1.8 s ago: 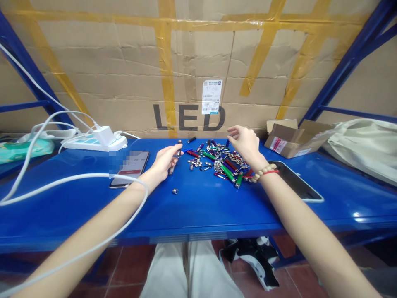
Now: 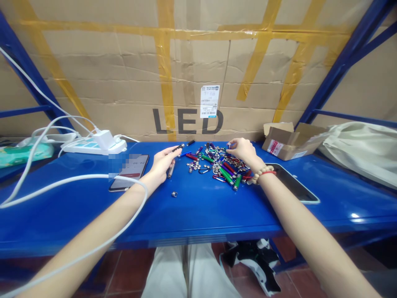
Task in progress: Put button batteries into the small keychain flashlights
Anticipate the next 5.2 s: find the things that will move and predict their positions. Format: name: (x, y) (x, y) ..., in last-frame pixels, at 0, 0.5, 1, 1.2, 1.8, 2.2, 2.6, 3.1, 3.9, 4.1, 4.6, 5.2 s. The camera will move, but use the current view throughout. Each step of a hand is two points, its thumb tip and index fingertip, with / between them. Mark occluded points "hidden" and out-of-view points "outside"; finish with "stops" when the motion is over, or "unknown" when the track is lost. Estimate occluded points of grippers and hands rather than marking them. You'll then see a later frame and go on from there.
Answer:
black keychain flashlight: (177, 148) (177, 148) (175, 149) (176, 150) (178, 151) (179, 152) (179, 156) stops
left hand: (184, 149)/(180, 146) (180, 146)/(179, 147) (180, 144)/(180, 148) (178, 142)/(179, 146) (182, 145)/(180, 148) (185, 149)/(180, 146) (185, 150)/(180, 145) (185, 151)/(180, 145) (187, 153)/(182, 147) (186, 153)/(182, 146) (186, 150)/(181, 147) (179, 144)/(181, 148)

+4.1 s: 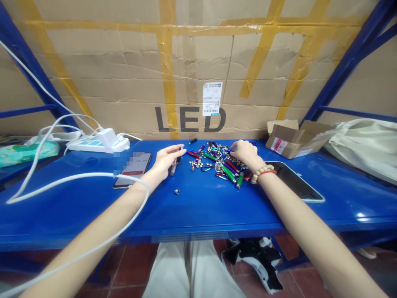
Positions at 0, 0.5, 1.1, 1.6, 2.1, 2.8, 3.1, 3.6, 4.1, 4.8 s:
black keychain flashlight: (179, 155) (181, 156) (179, 154) (179, 152) (175, 152) (171, 149) (170, 149) (167, 149) (179, 153) (168, 181)
left hand: (188, 151)/(184, 145) (188, 148)/(183, 145) (181, 142)/(183, 146) (181, 142)/(181, 147) (178, 141)/(178, 150) (172, 138)/(173, 152) (170, 136)/(170, 153) (166, 136)/(169, 152) (181, 141)/(185, 156) (178, 147)/(179, 153)

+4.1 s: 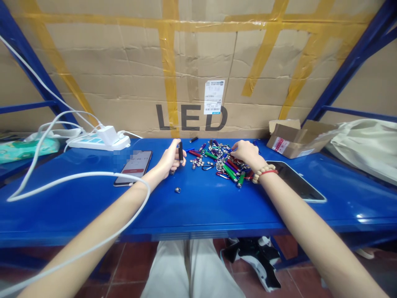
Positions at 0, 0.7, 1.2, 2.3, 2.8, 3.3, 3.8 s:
black keychain flashlight: (181, 151) (169, 179) (169, 179) (178, 177) (194, 162) (212, 152) hidden
silver keychain flashlight: (173, 171) hidden hidden hidden (177, 160) (182, 160) (187, 160)
left hand: (182, 139)/(186, 154) (179, 145)/(180, 151) (168, 140)/(172, 150) (175, 143)/(176, 151) (177, 146)/(177, 151) (181, 164)/(182, 160) (187, 162)/(186, 159)
right hand: (232, 154)/(232, 151) (230, 149)/(229, 145) (179, 176)/(174, 173) (183, 180)/(182, 177) (192, 161)/(188, 160) (215, 147)/(211, 146) (217, 151)/(213, 150)

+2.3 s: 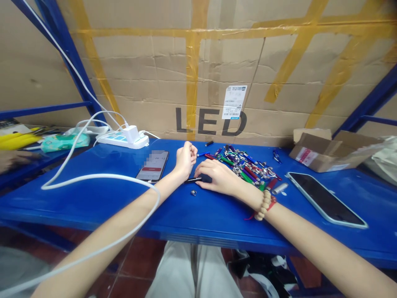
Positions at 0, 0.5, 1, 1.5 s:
black keychain flashlight: (194, 180) (212, 166) (229, 157) hidden
silver keychain flashlight: hidden (193, 162) (197, 163) (202, 163)
left hand: (192, 146)/(194, 153) (194, 148)/(194, 153) (196, 166)/(197, 163) (202, 165)/(201, 162)
right hand: (198, 182)/(196, 179) (208, 164)/(204, 163) (231, 153)/(228, 151) (233, 157)/(229, 156)

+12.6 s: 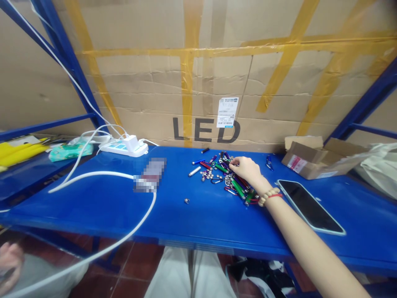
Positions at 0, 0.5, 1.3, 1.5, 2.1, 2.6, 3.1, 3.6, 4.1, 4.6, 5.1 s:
bunch of silver and black flashlights: hidden hidden (153, 247) (169, 212) (211, 167) (211, 167) (212, 168) (214, 169) stops
right hand: (231, 165)/(231, 165) (232, 165)/(231, 166) (232, 165)/(231, 166) (232, 165)/(231, 166) (228, 155)/(225, 156) (222, 157)/(220, 160) (223, 161)/(220, 161) (228, 157)/(224, 157) (228, 158)/(226, 159) (214, 169)/(212, 167) (206, 166)/(204, 160)

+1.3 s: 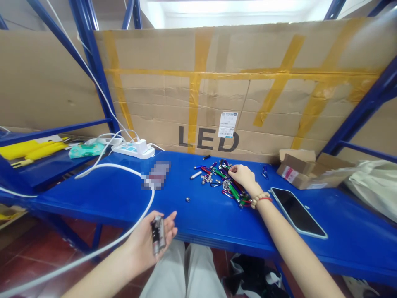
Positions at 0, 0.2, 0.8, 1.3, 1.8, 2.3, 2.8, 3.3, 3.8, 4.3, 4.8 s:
bunch of silver and black flashlights: (158, 234) (173, 206) (211, 172) (210, 172) (211, 173) (213, 174) stops
small metal end cap: (187, 199) (187, 199) (187, 199) (187, 199) (187, 199) (187, 199) hidden hidden hidden (203, 180) (201, 180)
left hand: (166, 215)/(174, 211) (181, 194)/(188, 190) (213, 165)/(218, 164) (207, 160)/(215, 163) (212, 166)/(214, 159) (210, 164)/(212, 157) (192, 200)/(205, 181) (212, 185)/(215, 171) (203, 173)/(207, 170) (202, 180)/(202, 183) (204, 182)/(200, 184)
right hand: (230, 172)/(229, 172) (230, 172)/(229, 173) (226, 162)/(224, 163) (221, 163)/(219, 166) (222, 167)/(219, 167) (227, 163)/(223, 163) (226, 164)/(224, 166) (214, 174)/(212, 172) (206, 170)/(205, 165) (240, 170)/(239, 170) (229, 179)/(229, 171)

